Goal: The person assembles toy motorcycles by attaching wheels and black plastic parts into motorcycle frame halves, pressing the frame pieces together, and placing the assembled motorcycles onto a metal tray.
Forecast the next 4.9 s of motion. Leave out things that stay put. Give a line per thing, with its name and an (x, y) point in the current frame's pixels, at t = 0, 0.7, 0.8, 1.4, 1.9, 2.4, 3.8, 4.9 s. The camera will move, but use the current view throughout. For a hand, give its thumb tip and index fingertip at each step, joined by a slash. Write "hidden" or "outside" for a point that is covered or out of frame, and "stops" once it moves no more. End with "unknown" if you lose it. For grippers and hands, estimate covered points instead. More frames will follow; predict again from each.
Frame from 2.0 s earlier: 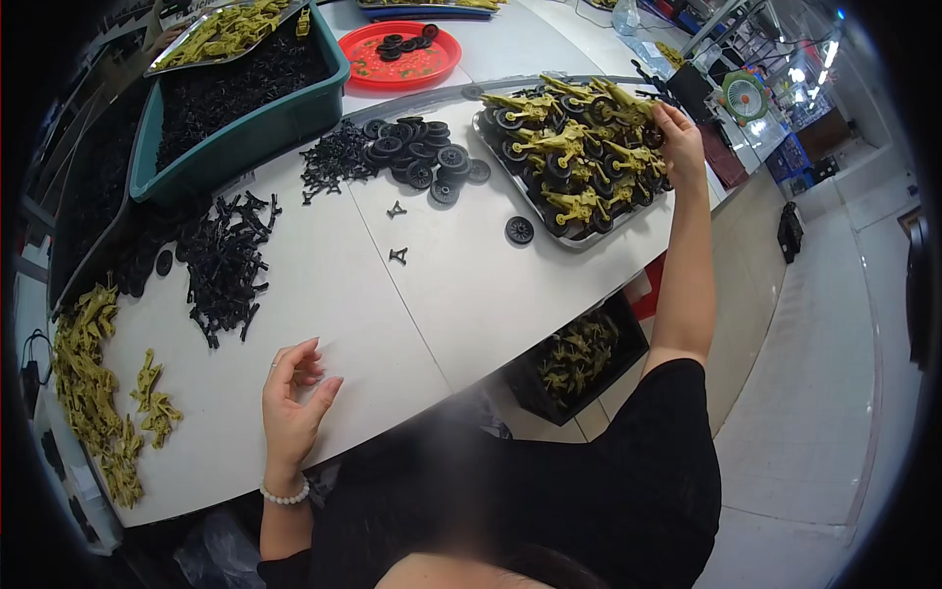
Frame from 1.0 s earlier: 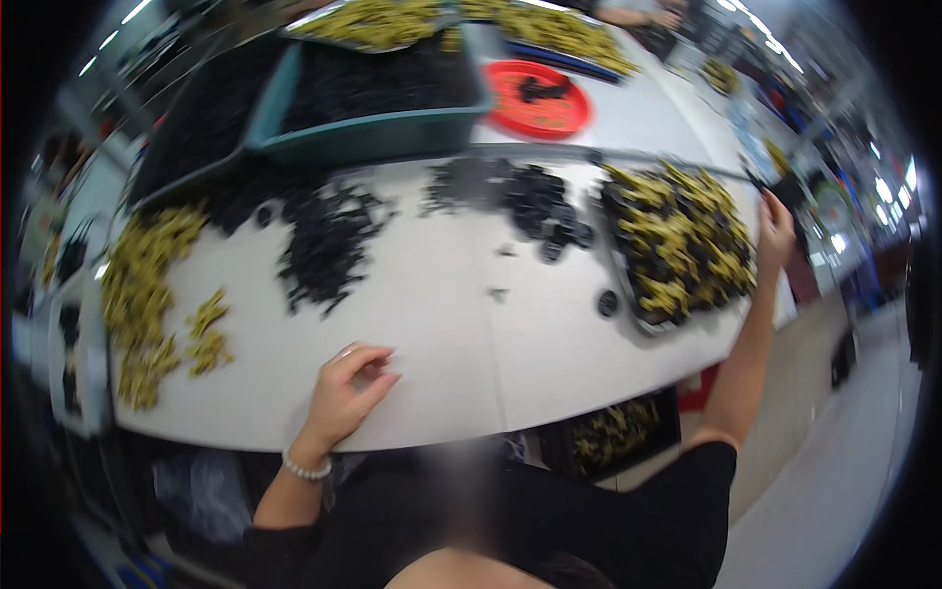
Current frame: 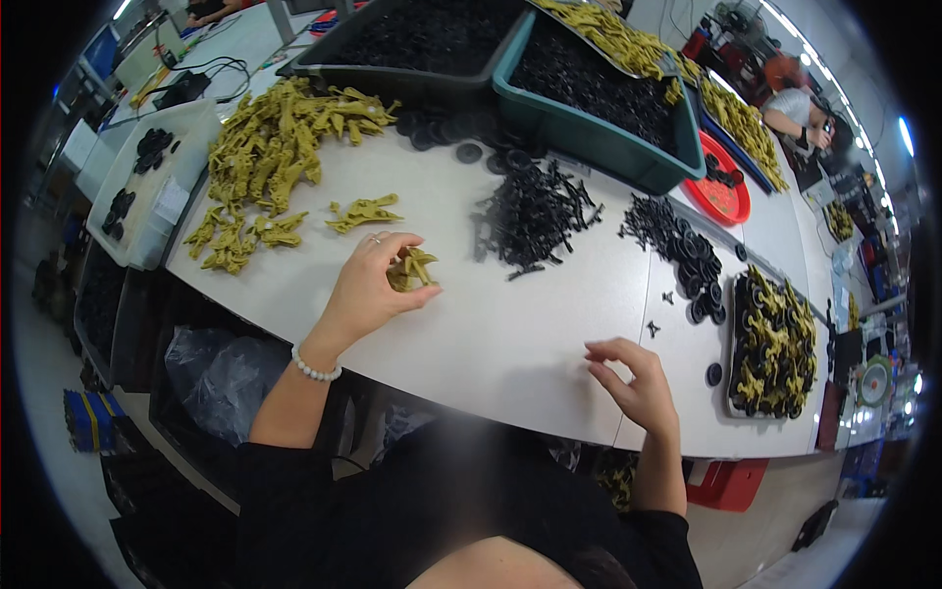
yellow motorcycle frame half: (414, 268) (557, 378) (571, 366) (582, 371) (579, 381) (583, 367) stops
yellow motorcycle frame half: (406, 274) (542, 388) (549, 382) (500, 321) (454, 329) stops
small black kickstand: (652, 328) (652, 328) (652, 328) (652, 328) (651, 320) (600, 387) (582, 390) (582, 390)
black spoked toy wheel: hidden hidden hidden hidden hidden hidden (710, 301) (617, 388)
left hand: (428, 288)/(419, 244) (587, 351)/(586, 341) (586, 344)/(587, 336) (508, 274)/(518, 284) (565, 410)/(567, 361) (559, 394)/(573, 349) (551, 370)/(564, 315) (532, 391)/(549, 354)
right hand: (589, 371)/(588, 349) (575, 361)/(584, 351) (573, 358)/(580, 349) (599, 366)/(609, 364) (653, 325)/(662, 318) (595, 394)/(599, 384) (692, 303)/(711, 298) (596, 411)/(605, 375)

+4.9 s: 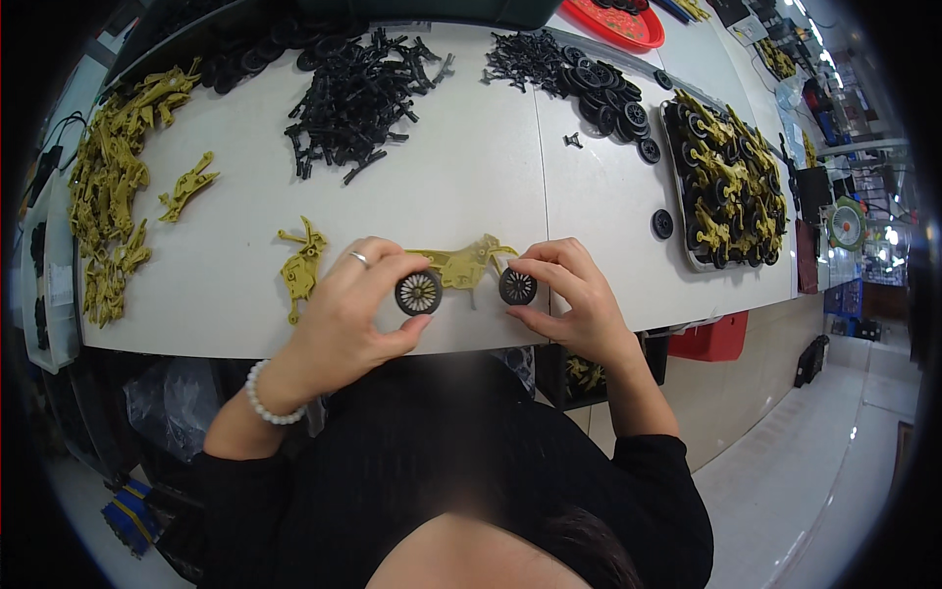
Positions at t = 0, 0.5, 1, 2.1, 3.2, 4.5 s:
yellow motorcycle frame half: (302, 268) (302, 268) (302, 268) (302, 268) (302, 268) (460, 280)
black spoked toy wheel: (517, 286) (506, 286) (500, 286) (500, 286) (500, 286) (500, 298)
black toy handlebar: hidden hidden hidden (515, 198) (474, 239) (476, 241)
left hand: (416, 312)/(419, 261) (422, 314)/(425, 273) (419, 319)/(418, 269) (451, 294)/(455, 251) (447, 291)/(456, 257) (444, 299)/(450, 257)
right hand: (519, 308)/(513, 263) (508, 307)/(504, 264) (529, 226)/(528, 185) (533, 209)/(516, 196) (503, 241)/(482, 219) (493, 289)/(491, 232)

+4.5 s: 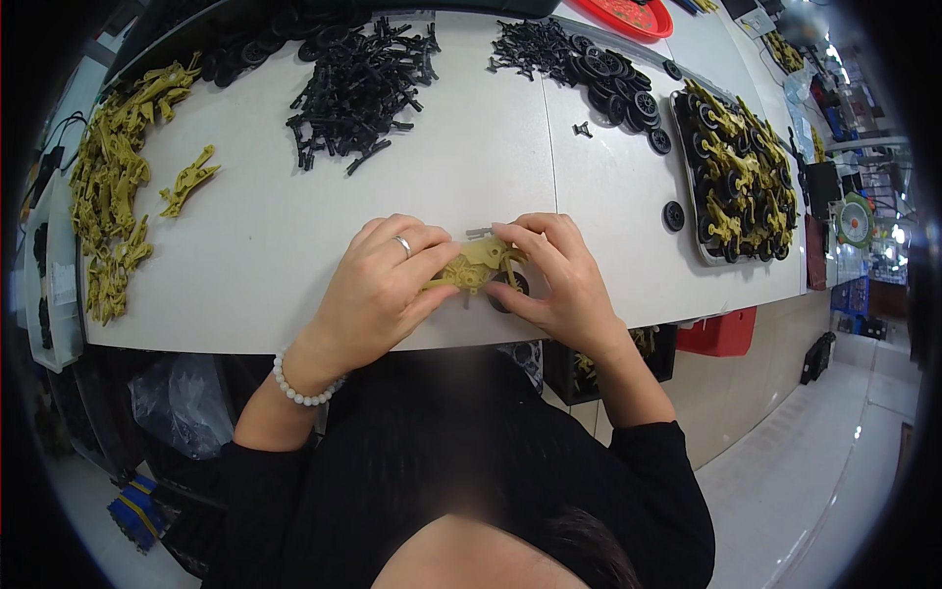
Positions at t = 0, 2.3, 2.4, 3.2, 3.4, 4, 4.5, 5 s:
yellow motorcycle frame half: (474, 253) (466, 278) (462, 252) (425, 228) (461, 255) (813, 204) hidden hidden
yellow motorcycle frame half: (465, 272) (465, 283) (469, 257) (436, 228) (467, 261) (821, 211) hidden hidden
small black kickstand: (467, 300) hidden (494, 290) (489, 261) hidden hidden hidden hidden
black spoked toy wheel: hidden hidden (435, 307) (436, 293) (452, 305) (812, 238) hidden hidden
black spoked toy wheel: (506, 292) (529, 274) (525, 250) (495, 209) (531, 248) (798, 188) hidden hidden
black toy handlebar: (481, 233) (483, 254) (451, 216) (400, 196) (452, 227) hidden hidden hidden
left hand: (448, 293)/(454, 250) (461, 304)/(459, 281) (468, 289)/(467, 277) (438, 250)/(449, 238) (463, 275)/(464, 257) (462, 278)/(463, 224) (458, 279)/(455, 239) (269, 192)/(249, 162)
right hand: (499, 282)/(496, 223) (485, 270)/(475, 255) (493, 260)/(480, 228) (479, 292)/(478, 229) (498, 272)/(505, 219) (822, 224)/(819, 221) (792, 166)/(786, 178) (746, 195)/(744, 189)

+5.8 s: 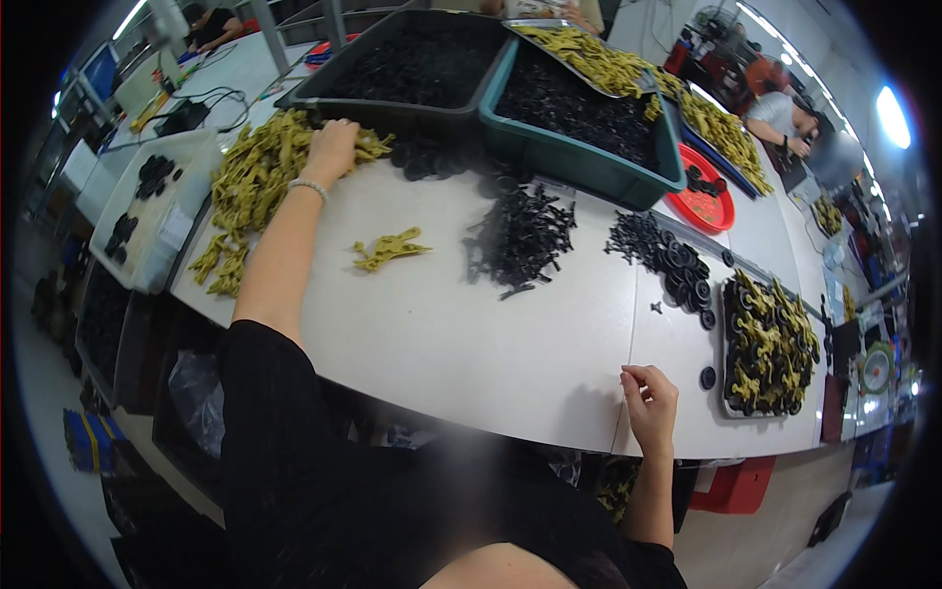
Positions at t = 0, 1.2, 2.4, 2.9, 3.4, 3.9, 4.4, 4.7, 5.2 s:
yellow motorcycle frame half: hidden (572, 363) (566, 388) (582, 387) (584, 388) (587, 387) (574, 382) stops
yellow motorcycle frame half: hidden (567, 370) (534, 321) (512, 333) stops
small black kickstand: (656, 306) (656, 306) (656, 306) (652, 316) (594, 403) (593, 408) (573, 408) stops
black spoked toy wheel: (708, 377) (708, 377) (708, 377) (708, 377) (708, 377) (708, 377) (703, 375) (697, 375) (642, 390)
left hand: (350, 143)/(353, 128) (572, 384)/(591, 359) (515, 336)/(532, 331) (562, 414)/(571, 376) (565, 411)/(575, 375) (564, 414)/(562, 397) (549, 396)/(567, 361) (442, 259)/(434, 226) (437, 170)/(434, 149)
right hand: (625, 374)/(626, 372) (587, 384)/(591, 372) (621, 371)/(629, 356) (651, 322)/(656, 316) (595, 411)/(597, 396) (595, 417)/(595, 404) (695, 381)/(702, 359) (695, 384)/(702, 362) (637, 404)/(649, 373)

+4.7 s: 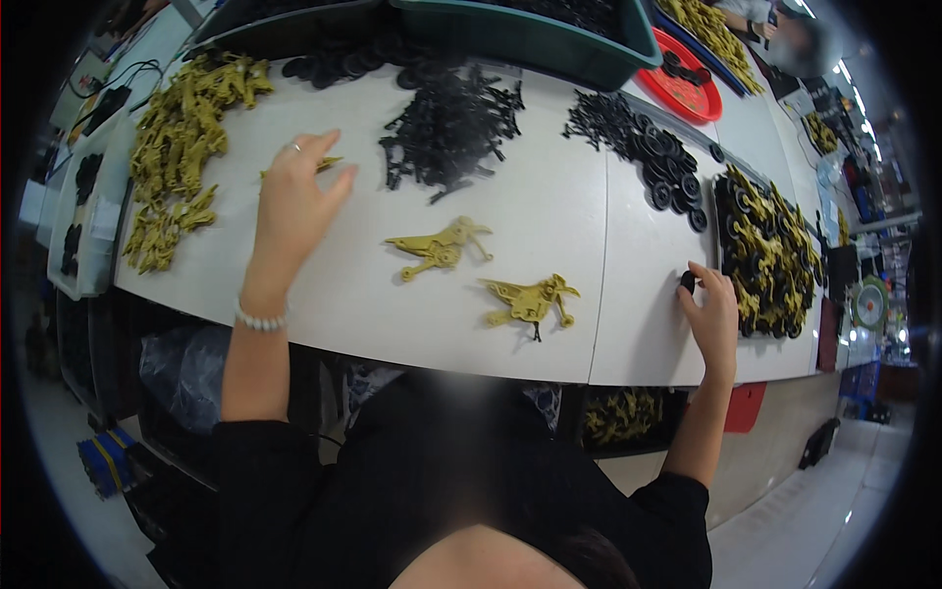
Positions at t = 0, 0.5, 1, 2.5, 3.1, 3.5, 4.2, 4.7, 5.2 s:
yellow motorcycle frame half: (437, 247) (437, 247) (437, 247) (437, 247) (420, 239) (426, 250) (437, 252) (426, 254) (426, 254)
black spoked toy wheel: (687, 283) (622, 304) (574, 318) (567, 325) stops
black spoked toy wheel: hidden hidden (434, 258) (489, 316) (489, 316) (489, 316) (489, 316) hidden hidden
black toy handlebar: hidden hidden hidden hidden hidden hidden (523, 120) (575, 221) (564, 214)
black toy handlebar: hidden hidden hidden hidden hidden hidden hidden (567, 226) (546, 213)
left hand: (353, 169)/(339, 134) (354, 75)/(348, 53) (423, 281)/(429, 233) (455, 315)/(444, 258) (401, 261)/(394, 234) (401, 269)/(402, 241) (430, 292)/(431, 256) (507, 331)/(514, 297) (501, 331)/(512, 302)
right hand: (686, 293)/(692, 268) (617, 319)/(629, 281) (566, 337)/(570, 298) (580, 330)/(591, 294) (589, 301)/(595, 273) (643, 190)/(647, 176) (525, 133)/(524, 115) (583, 218)/(575, 217) (569, 213)/(559, 214)

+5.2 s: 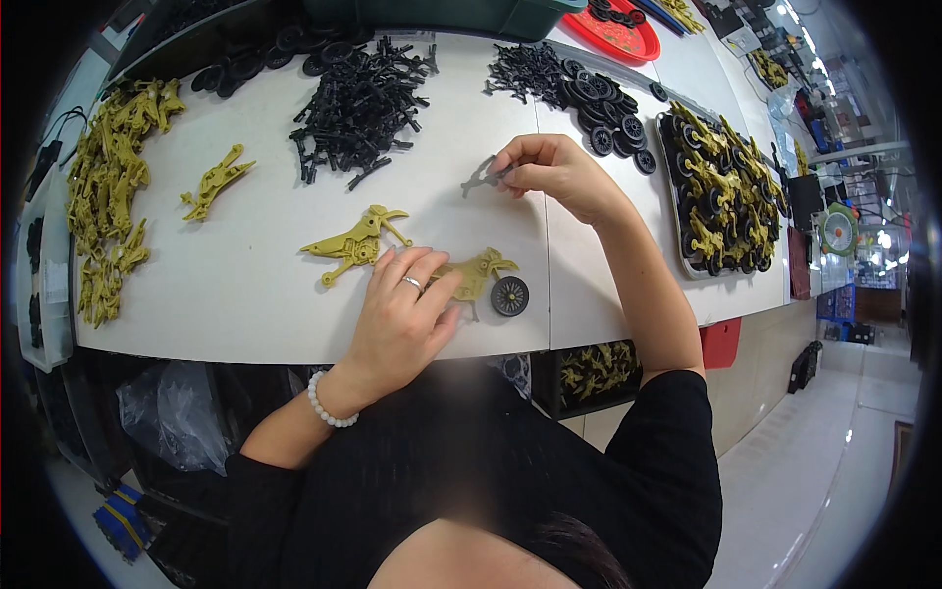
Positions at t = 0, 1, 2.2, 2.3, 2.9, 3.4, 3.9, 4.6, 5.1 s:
yellow motorcycle frame half: (355, 243) (355, 243) (355, 243) (355, 243) (355, 243) (339, 231) (464, 286) stops
black toy handlebar: (497, 175) (492, 224) (484, 249) (479, 249) (486, 253) stops
black toy handlebar: (477, 177) (450, 179) stops
right hand: (503, 173)/(493, 176) (506, 238)/(514, 228) (506, 252)/(504, 240) (501, 255)/(501, 241) (508, 247)/(506, 230) (540, 256)/(537, 234) (505, 299)/(509, 259) (506, 298)/(510, 261) (507, 298)/(515, 266)

